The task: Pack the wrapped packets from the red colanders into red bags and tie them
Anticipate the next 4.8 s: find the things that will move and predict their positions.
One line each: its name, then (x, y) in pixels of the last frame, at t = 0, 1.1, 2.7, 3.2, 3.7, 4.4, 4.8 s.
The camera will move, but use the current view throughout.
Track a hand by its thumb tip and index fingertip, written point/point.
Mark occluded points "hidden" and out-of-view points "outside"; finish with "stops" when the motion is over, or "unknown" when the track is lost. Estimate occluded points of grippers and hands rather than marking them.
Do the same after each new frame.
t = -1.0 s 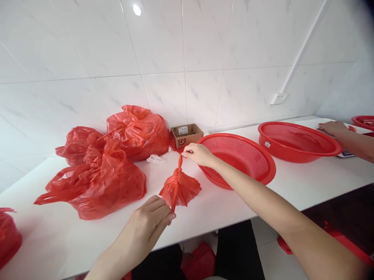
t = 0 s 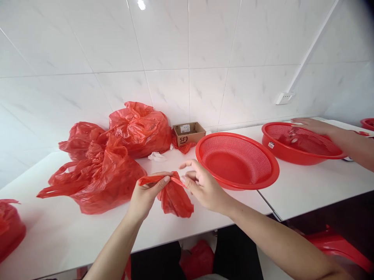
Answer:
small red plastic bag: (174, 196) (171, 208) hidden hidden hidden hidden hidden
small red plastic bag: hidden hidden hidden hidden hidden (88, 160) (111, 162)
left hand: (170, 177)/(172, 175) (169, 187)/(175, 185) unknown
right hand: (184, 176)/(181, 171) (178, 188)/(176, 190) (193, 220)/(189, 222) (192, 219)/(188, 221) (193, 218)/(188, 221) (194, 220)/(189, 222) (191, 209)/(187, 204)

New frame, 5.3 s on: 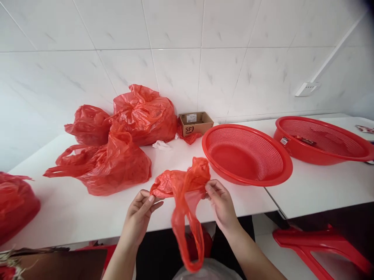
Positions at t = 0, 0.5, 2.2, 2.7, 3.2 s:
small red plastic bag: (184, 191) (180, 193) hidden hidden (184, 239)
red colander with sticker: (321, 140) (321, 140) (317, 113) (170, 167) (233, 155)
left hand: (153, 195)/(149, 199) (183, 203)/(181, 191) unknown
right hand: (208, 183)/(207, 188) (191, 200)/(192, 202) (301, 131)/(297, 127) (188, 193)/(178, 194) (232, 179)/(218, 174)

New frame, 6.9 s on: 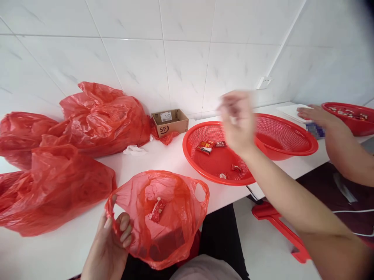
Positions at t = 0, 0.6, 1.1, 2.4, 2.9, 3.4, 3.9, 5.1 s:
small red plastic bag: (161, 218) (169, 212) (157, 211) (150, 202) (149, 203) (154, 206) (160, 203) (145, 206)
red and yellow wrapped packets: (205, 147) (205, 142) (164, 200) (156, 202) stops
dark red and white packet: (220, 144) (220, 144) (220, 144) (163, 203) (170, 212) stops
small round white candy and red packet: (230, 172) (230, 172) (230, 172) (230, 172) (225, 172) (220, 172) (169, 193) (169, 193)
left hand: (117, 214)/(116, 198) (126, 197)/(129, 183) (120, 204)/(120, 188) (118, 208)/(114, 190) (103, 213)/(101, 194) (116, 214)/(111, 194) (122, 209)/(117, 192) (104, 209)/(96, 195)
right hand: (224, 106)/(218, 101) (205, 143)/(200, 137) (166, 204)/(153, 191) (162, 189)/(150, 192) (175, 168)/(166, 164) (219, 178)/(217, 177) (182, 165)/(178, 154) (197, 210)/(188, 192)

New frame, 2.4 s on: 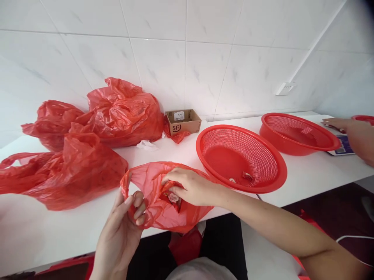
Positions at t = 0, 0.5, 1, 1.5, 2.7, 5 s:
small red plastic bag: (164, 196) (162, 197) (166, 200) (172, 198) (158, 199) (154, 197)
dark red and white packet: (174, 199) (180, 209) (180, 209) (180, 209) (180, 209) hidden
small round white candy and red packet: (240, 178) (235, 177) (231, 177) (183, 190) (183, 190) hidden
left hand: (136, 197)/(132, 179) (123, 199)/(121, 182) (134, 202)/(127, 184) (139, 198)/(134, 182) (122, 196)/(115, 182) (73, 152)/(63, 178)
right hand: (175, 185)/(163, 186) (190, 166)/(181, 161) (229, 182)/(227, 182) (196, 164)/(192, 153) (206, 211)/(199, 192) (221, 147)/(220, 146)

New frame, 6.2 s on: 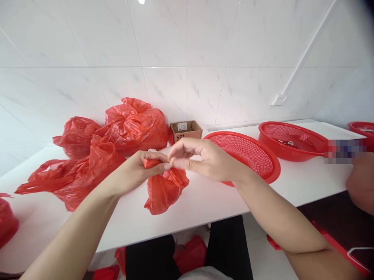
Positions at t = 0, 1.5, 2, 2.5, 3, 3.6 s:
small red plastic bag: (165, 187) (177, 191) (181, 199) (171, 181) (177, 201) (168, 198)
left hand: (173, 165)/(177, 169) (167, 184)/(179, 189) (176, 171)/(174, 183) (170, 173)/(169, 171) (176, 186)/(169, 179) (169, 182)/(171, 181)
right hand: (173, 168)/(167, 162) (180, 143)/(186, 150) (169, 160)/(171, 161) (184, 169)/(187, 167) (180, 183)/(178, 174) (174, 181)/(171, 182)

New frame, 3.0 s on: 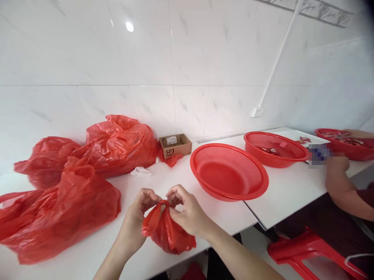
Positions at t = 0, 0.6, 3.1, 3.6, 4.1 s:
small red plastic bag: (169, 229) (159, 227) hidden hidden hidden
large stuffed red plastic bag: (61, 214) (61, 214) (61, 214) (72, 205) (72, 215)
left hand: (168, 211)/(159, 203) (159, 205)/(162, 204) (44, 202)/(31, 198) (32, 174)/(24, 169) (41, 167)/(16, 165)
right hand: (172, 206)/(170, 196) (166, 205)/(162, 206) (184, 237)/(180, 239) stops

